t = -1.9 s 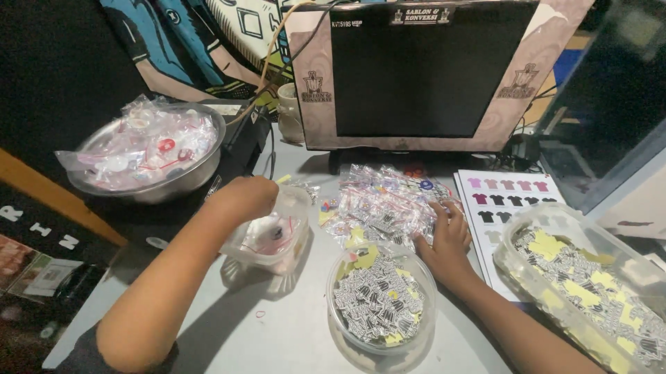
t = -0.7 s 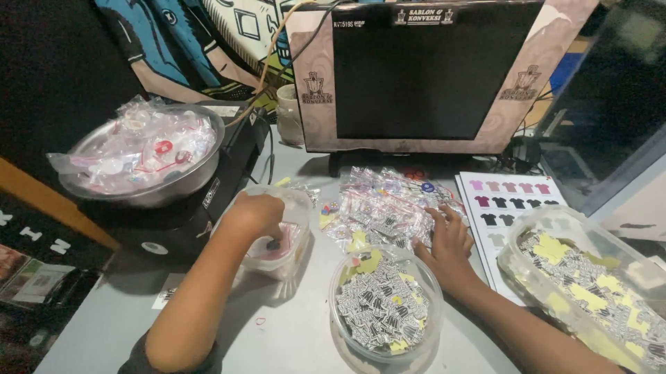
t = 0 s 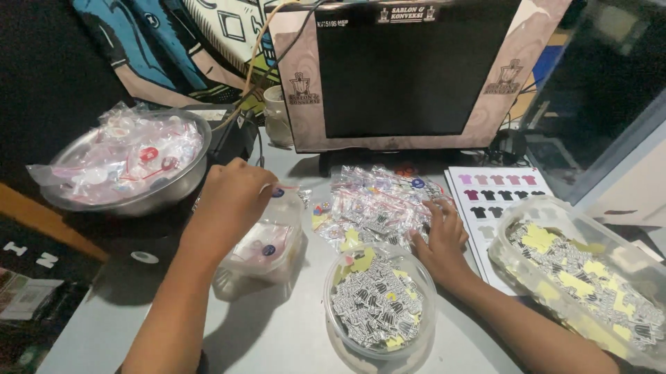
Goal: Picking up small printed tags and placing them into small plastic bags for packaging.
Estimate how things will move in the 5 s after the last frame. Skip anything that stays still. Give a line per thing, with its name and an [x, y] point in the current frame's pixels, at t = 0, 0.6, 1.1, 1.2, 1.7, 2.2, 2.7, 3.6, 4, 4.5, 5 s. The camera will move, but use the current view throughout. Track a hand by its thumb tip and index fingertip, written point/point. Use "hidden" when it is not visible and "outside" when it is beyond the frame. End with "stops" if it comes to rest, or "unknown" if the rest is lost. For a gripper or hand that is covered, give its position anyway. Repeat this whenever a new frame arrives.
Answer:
small clear zip bag with blue round sticker: [281, 194] [383, 286] [380, 269] [380, 269] [379, 268] [371, 264] stops
small black-and-white printed tag: hidden hidden hidden hidden hidden hidden hidden hidden hidden [410, 222] [397, 240]
left hand: [266, 193]/[275, 187] [391, 286]/[382, 278] [392, 289]/[385, 251] [393, 293]/[387, 251] [392, 282]/[385, 255] [388, 272]/[376, 252] [386, 272]/[379, 252] [383, 270]/[376, 249] [383, 269]/[374, 249] [382, 267]/[374, 244] [386, 274]/[375, 244]
right hand: [415, 233]/[423, 203] [402, 277]/[401, 271] [399, 277]/[402, 267] [400, 274]/[403, 267] [405, 275]/[388, 274] [399, 271]/[397, 260] [396, 276]/[400, 278] [391, 277]/[388, 271] [395, 290]/[393, 276] [402, 224]/[394, 211] [390, 247]/[391, 237]

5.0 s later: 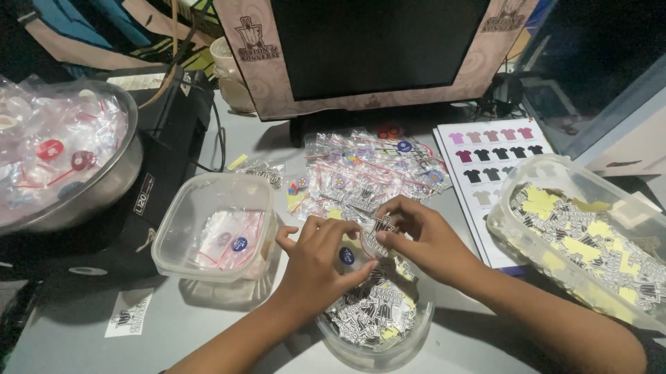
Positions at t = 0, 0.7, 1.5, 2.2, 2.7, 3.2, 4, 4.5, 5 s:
small clear zip bag with blue round sticker: [354, 251] [354, 253] [353, 251] [354, 252] [361, 263] [350, 246] [349, 244] [349, 247] [351, 251]
small black-and-white printed tag: [384, 225] [379, 226] [376, 228] [367, 243] hidden hidden hidden hidden hidden
left hand: [373, 265]/[358, 232] [374, 267]/[364, 235] [374, 264]/[361, 230] [375, 263]/[360, 230] [385, 282]/[377, 248] [368, 260]/[358, 229] [369, 256]/[356, 228] [371, 261]/[356, 229] [375, 264]/[360, 233]
right hand: [376, 235]/[377, 222] [375, 235]/[372, 217] [373, 237]/[385, 225] [372, 239]/[376, 237] [374, 262]/[381, 266] [379, 234]/[373, 234] [381, 220]/[377, 216] [369, 217]/[381, 222] [369, 232]/[390, 235]

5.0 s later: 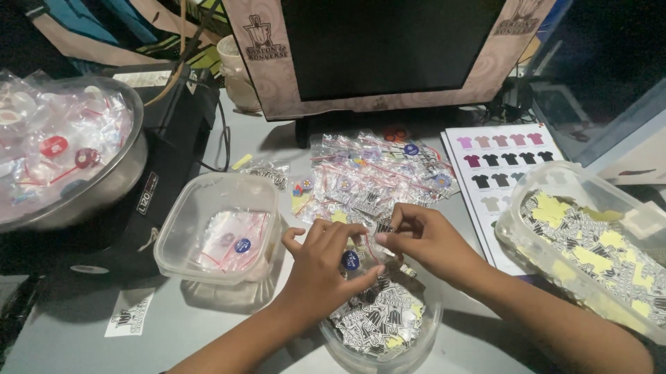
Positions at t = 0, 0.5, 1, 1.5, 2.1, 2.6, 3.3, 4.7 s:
small clear zip bag with blue round sticker: [357, 257] [358, 259] [362, 261] [361, 260] [364, 251] [365, 246] [367, 250] [370, 249]
small black-and-white printed tag: [383, 226] [380, 233] [374, 248] hidden hidden hidden hidden hidden
left hand: [381, 271]/[367, 238] [380, 270]/[365, 240] [386, 278]/[372, 244] [386, 276]/[369, 242] [361, 254]/[368, 237] [367, 256]/[369, 236] stops
right hand: [376, 238]/[398, 241] [371, 237]/[391, 245] [371, 253]/[384, 257] [369, 254]/[373, 256] [374, 245]/[379, 247] [374, 245]/[386, 246] [380, 244]/[384, 245] [379, 251]/[377, 244]

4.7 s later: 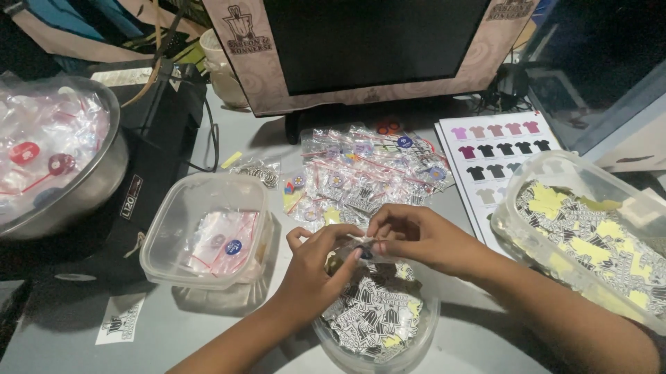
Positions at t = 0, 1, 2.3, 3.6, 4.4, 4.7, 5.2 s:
left hand: [360, 255]/[362, 237] [362, 260]/[358, 227] [355, 250]/[353, 217] [352, 245]/[343, 237] [359, 254]/[343, 224] [358, 252]/[346, 227] [355, 250]/[350, 232]
right hand: [371, 250]/[369, 242] [371, 244]/[371, 254] [376, 232]/[368, 237] [375, 231]/[373, 229] [379, 231]/[377, 234] [374, 242]/[378, 238] [375, 241]/[386, 242]

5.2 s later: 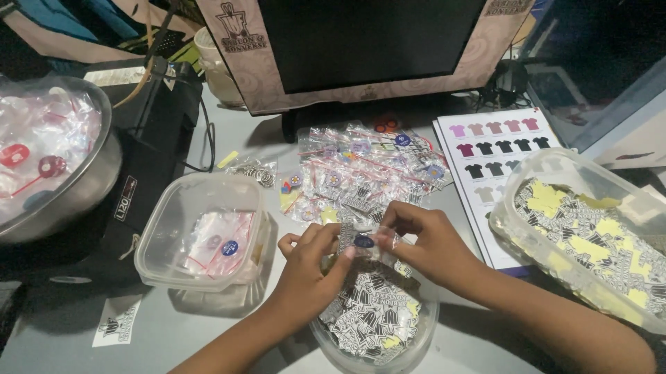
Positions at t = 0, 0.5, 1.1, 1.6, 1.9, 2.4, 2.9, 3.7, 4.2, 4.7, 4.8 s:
small clear zip bag with blue round sticker: [363, 240] [360, 235] [369, 262] [348, 248] [350, 250] [347, 253] [350, 257] [363, 263] [358, 263] [360, 254] [361, 256]
small black-and-white printed tag: hidden hidden hidden hidden hidden [394, 218] [378, 236] [378, 251] [368, 249] hidden hidden
left hand: [352, 250]/[347, 232] [345, 244]/[341, 227] [380, 284]/[375, 229] [366, 268]/[352, 229] [372, 270]/[359, 231] [372, 273]/[357, 234] [377, 281]/[362, 236] [383, 288]/[376, 244] [378, 279]/[366, 237] [355, 257]/[359, 237] [357, 261]/[359, 238]
right hand: [372, 241]/[383, 242] [370, 235]/[368, 232] [367, 256]/[364, 231] [373, 256]/[374, 248] [376, 280]/[380, 270] [381, 226]/[390, 220] [373, 245]/[379, 233] [371, 258]/[358, 250] [361, 260]/[365, 251] [367, 246]/[380, 243] [366, 252]/[379, 247]

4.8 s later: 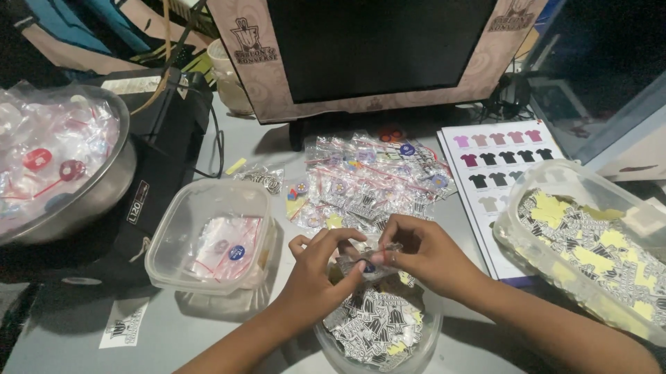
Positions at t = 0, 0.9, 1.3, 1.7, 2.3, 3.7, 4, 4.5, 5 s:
small clear zip bag with blue round sticker: [366, 262] [365, 254] [364, 251] [365, 260] [367, 260] [363, 276] [360, 274] [361, 264] [364, 264]
left hand: [362, 267]/[365, 244] [361, 259]/[361, 238] [357, 258]/[358, 233] [356, 266]/[352, 241] [361, 276]/[356, 243] [356, 276]/[355, 266] [351, 271]/[347, 264] [354, 270]/[354, 253] [353, 270]/[354, 267]
right hand: [371, 258]/[383, 253] [378, 252]/[385, 250] [378, 249]/[381, 250] [379, 258]/[388, 258] [377, 257]/[389, 262] [373, 280]/[371, 261] [376, 276]/[375, 273] [379, 268]/[375, 266] [377, 263]/[384, 263]

